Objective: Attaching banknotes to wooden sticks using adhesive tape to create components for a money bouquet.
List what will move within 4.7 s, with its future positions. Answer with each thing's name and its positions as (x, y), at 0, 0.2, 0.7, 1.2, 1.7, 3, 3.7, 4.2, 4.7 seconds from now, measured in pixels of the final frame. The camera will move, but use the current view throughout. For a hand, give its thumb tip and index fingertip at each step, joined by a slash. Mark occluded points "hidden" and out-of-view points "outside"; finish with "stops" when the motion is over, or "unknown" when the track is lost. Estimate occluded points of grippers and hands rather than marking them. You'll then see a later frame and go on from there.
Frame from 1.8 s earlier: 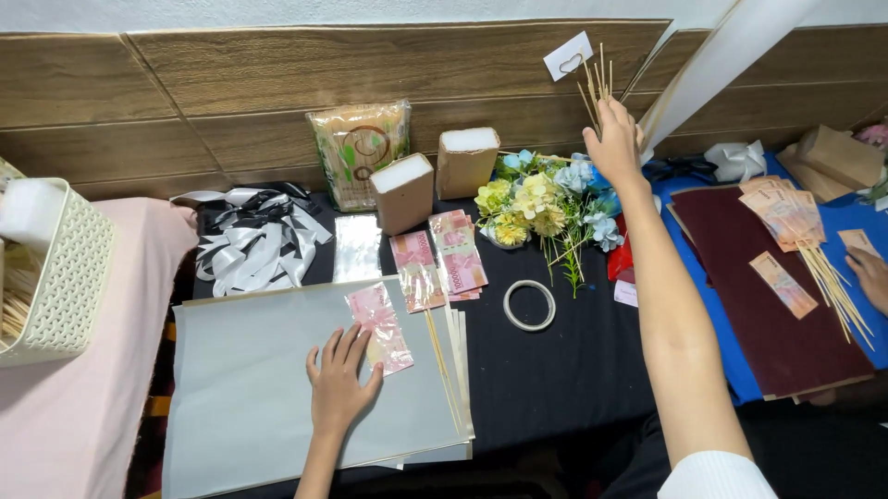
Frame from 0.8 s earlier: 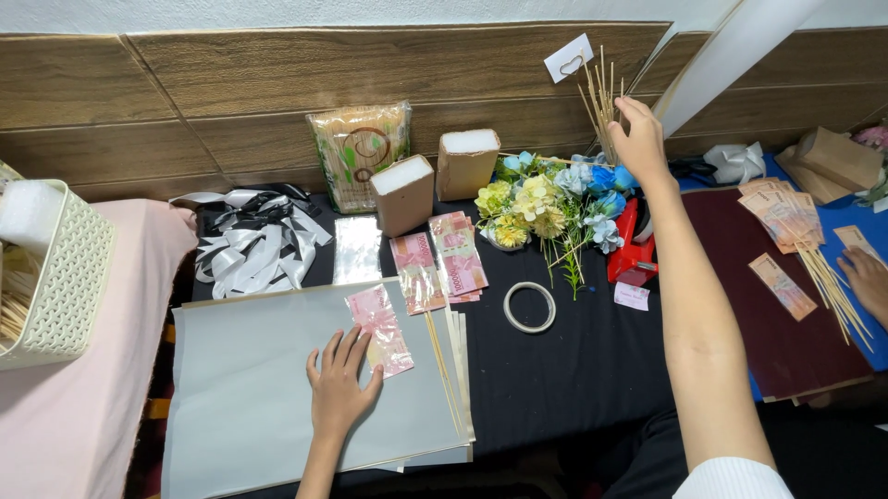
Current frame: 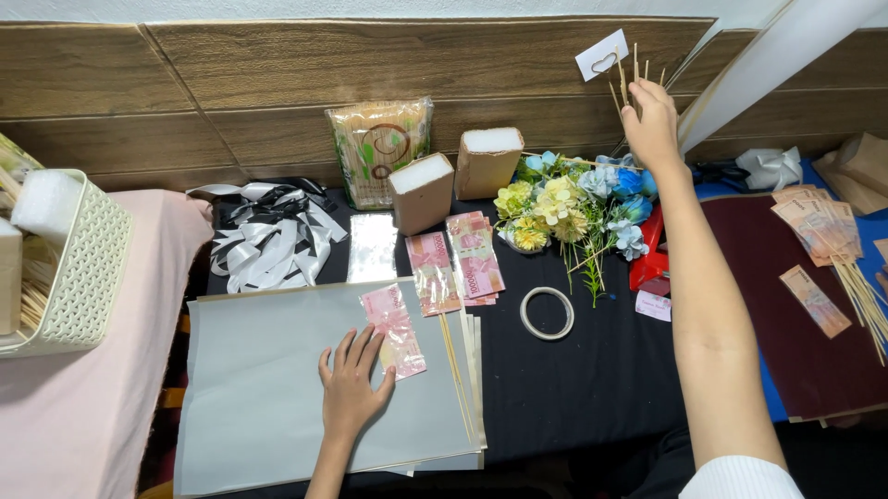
wooden skewer stick: hidden (650, 104) (642, 96) (434, 400) (422, 397) (418, 396) (418, 403) stops
left hand: (391, 370)/(378, 333) (391, 368)/(378, 332) (387, 367)/(374, 331) (389, 356)/(382, 329) (393, 355)/(383, 325) (413, 371)/(395, 332) stops
right hand: (631, 109)/(632, 85) (654, 87)/(649, 56) (660, 74)/(645, 61) (417, 333)/(403, 319) (395, 351)/(394, 339) (411, 352)/(397, 339) (640, 280)/(639, 266) (658, 251)/(655, 255) (647, 265)/(650, 268)

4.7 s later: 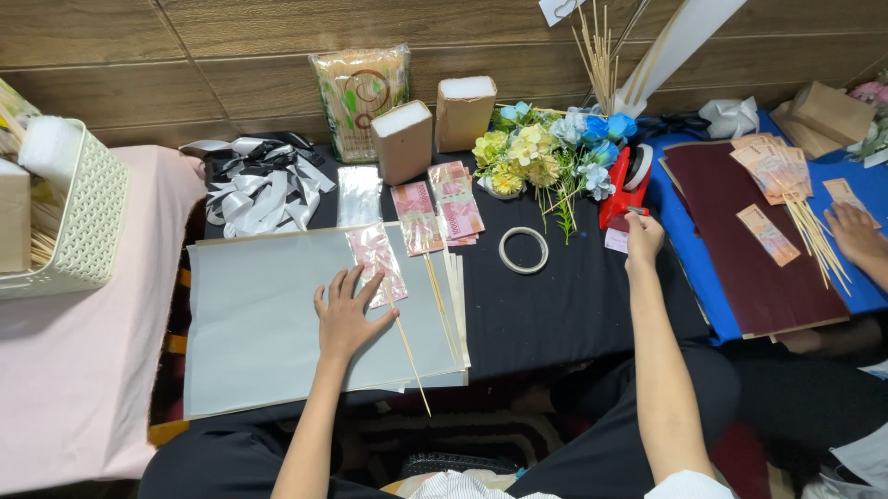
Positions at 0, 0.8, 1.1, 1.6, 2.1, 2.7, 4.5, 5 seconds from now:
wooden skewer stick: (405, 340) (377, 348) (367, 348) (358, 340) (366, 339) (375, 344) (403, 351) (403, 351)
pink banknote in plastic sleeve: (377, 265) (348, 271) (337, 272) (343, 268) (351, 266) (355, 267) (380, 273) (380, 273)
left hand: (401, 310)/(383, 274) (399, 310)/(383, 274) (400, 311)/(384, 274) (401, 309)/(383, 277) (400, 311)/(382, 284) (401, 310)/(384, 275) (388, 313)/(379, 291) (384, 334)/(376, 312)
right hand: (624, 211)/(628, 215) (461, 255)/(456, 246) (397, 257)/(376, 222) (386, 256)/(363, 218) (378, 257)/(357, 222) (384, 259)/(372, 216) unknown

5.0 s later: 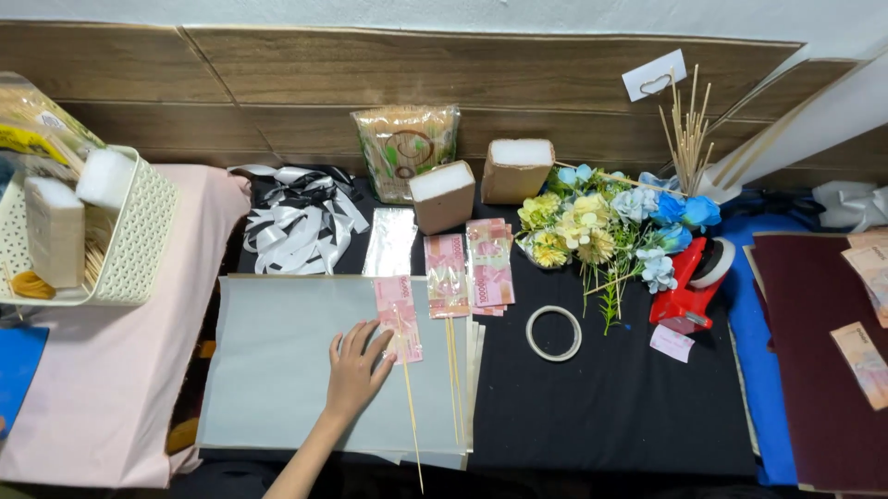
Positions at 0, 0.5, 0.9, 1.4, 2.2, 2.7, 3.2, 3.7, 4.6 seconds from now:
wooden skewer stick: (409, 395) (409, 395) (412, 355) (428, 348) stops
pink banknote in plastic sleeve: (398, 319) (398, 319) (390, 284) (411, 279) stops
grey wrapping paper sheets: (340, 362) (340, 362) (340, 362) (340, 362) (347, 309) (357, 311) stops
bunch of banknotes taped to sticks: (447, 279) (447, 279) (447, 279) (447, 279) (447, 279) (447, 279) (447, 279) (447, 279) (441, 244)
left hand: (398, 354)/(393, 331) (397, 322)/(392, 302) (399, 307)/(390, 287) (413, 306)/(403, 286) (273, 294)/(234, 292) (275, 299)/(238, 297) (342, 301)/(327, 281) (438, 327)/(430, 303) (417, 303)/(415, 285)

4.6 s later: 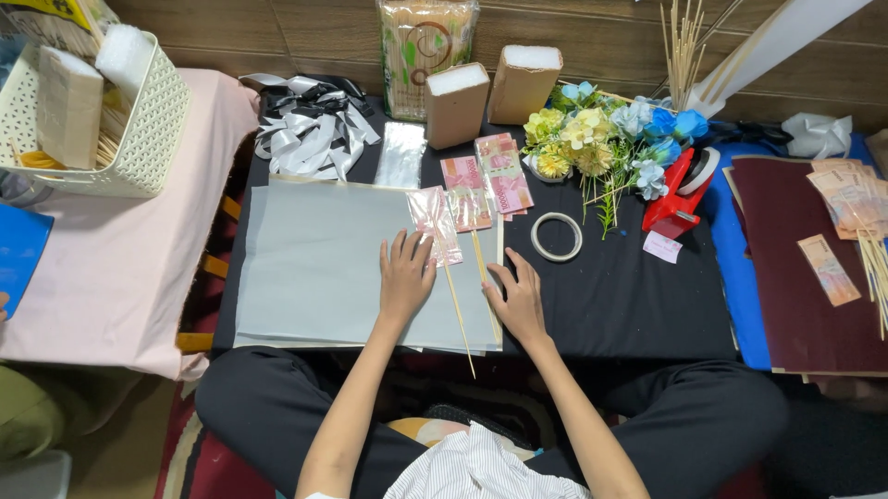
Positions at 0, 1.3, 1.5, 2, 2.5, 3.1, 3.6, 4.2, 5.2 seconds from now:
right hand: (484, 282)/(491, 266) (481, 272)/(497, 273) (492, 274)/(498, 272) (490, 277)/(496, 269) (496, 276)/(496, 259) (494, 277)/(492, 259) (498, 276)/(496, 255) (688, 213)/(686, 203) (695, 200)/(694, 204)

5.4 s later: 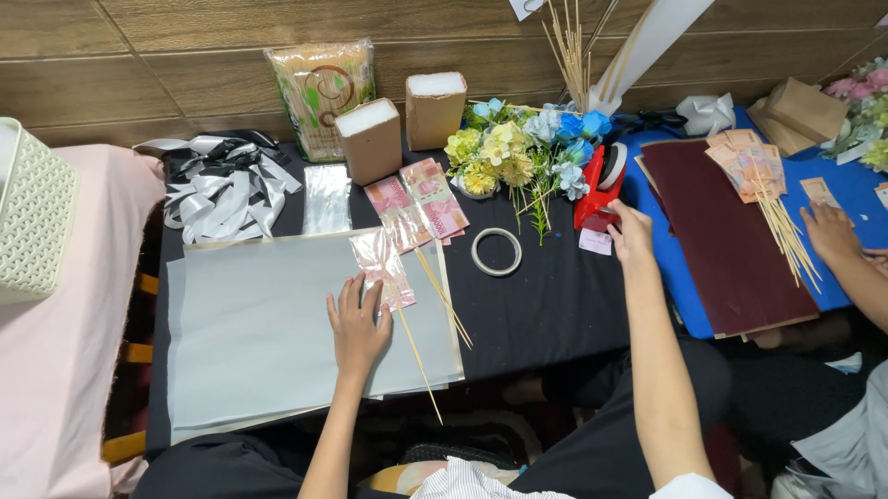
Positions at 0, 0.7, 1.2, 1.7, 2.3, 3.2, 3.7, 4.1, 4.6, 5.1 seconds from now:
wooden skewer stick: (412, 345) (412, 345) (408, 345) (408, 346) (409, 346) (409, 346) (407, 341) (428, 304) (427, 273) (427, 273)
pink banknote in plastic sleeve: (383, 270) (383, 270) (377, 270) (374, 272) (376, 271) (375, 270) (377, 269) (395, 232) (390, 213) (390, 213)
left hand: (386, 307)/(381, 285) (392, 305)/(381, 284) (401, 308)/(376, 283) (400, 308)/(376, 284) (398, 311)/(376, 283) (394, 308)/(387, 302) (351, 297)/(348, 271) (357, 297)/(339, 264) (376, 297)/(365, 275) (371, 291)/(373, 287)
right hand: (610, 199)/(609, 205) (598, 244)/(599, 245) (428, 294)/(412, 270) (397, 291)/(370, 253) (392, 299)/(364, 251) (404, 301)/(399, 267) (422, 384)/(436, 390) (445, 351)/(451, 359) (450, 314)/(454, 322) (450, 306)/(456, 308)

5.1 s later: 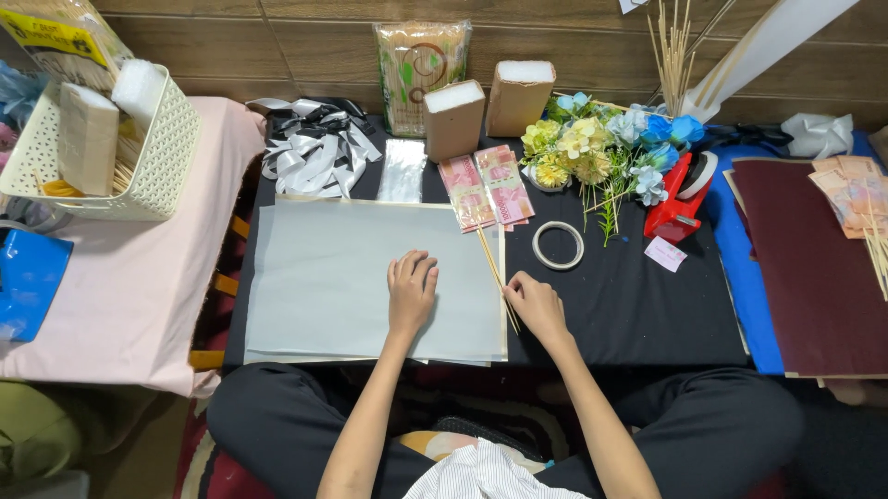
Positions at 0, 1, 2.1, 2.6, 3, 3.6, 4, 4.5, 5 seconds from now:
pink banknote in plastic sleeve: hidden (506, 187) (506, 187) (508, 187) (509, 191) (453, 254) stops
right hand: (508, 294)/(513, 297) (500, 293)/(513, 294) (537, 210)/(541, 217) (542, 203)/(539, 201) (529, 202)/(529, 197) (480, 230)/(462, 231) (454, 275)/(462, 257) (513, 243)/(514, 227) (680, 111)/(696, 81)

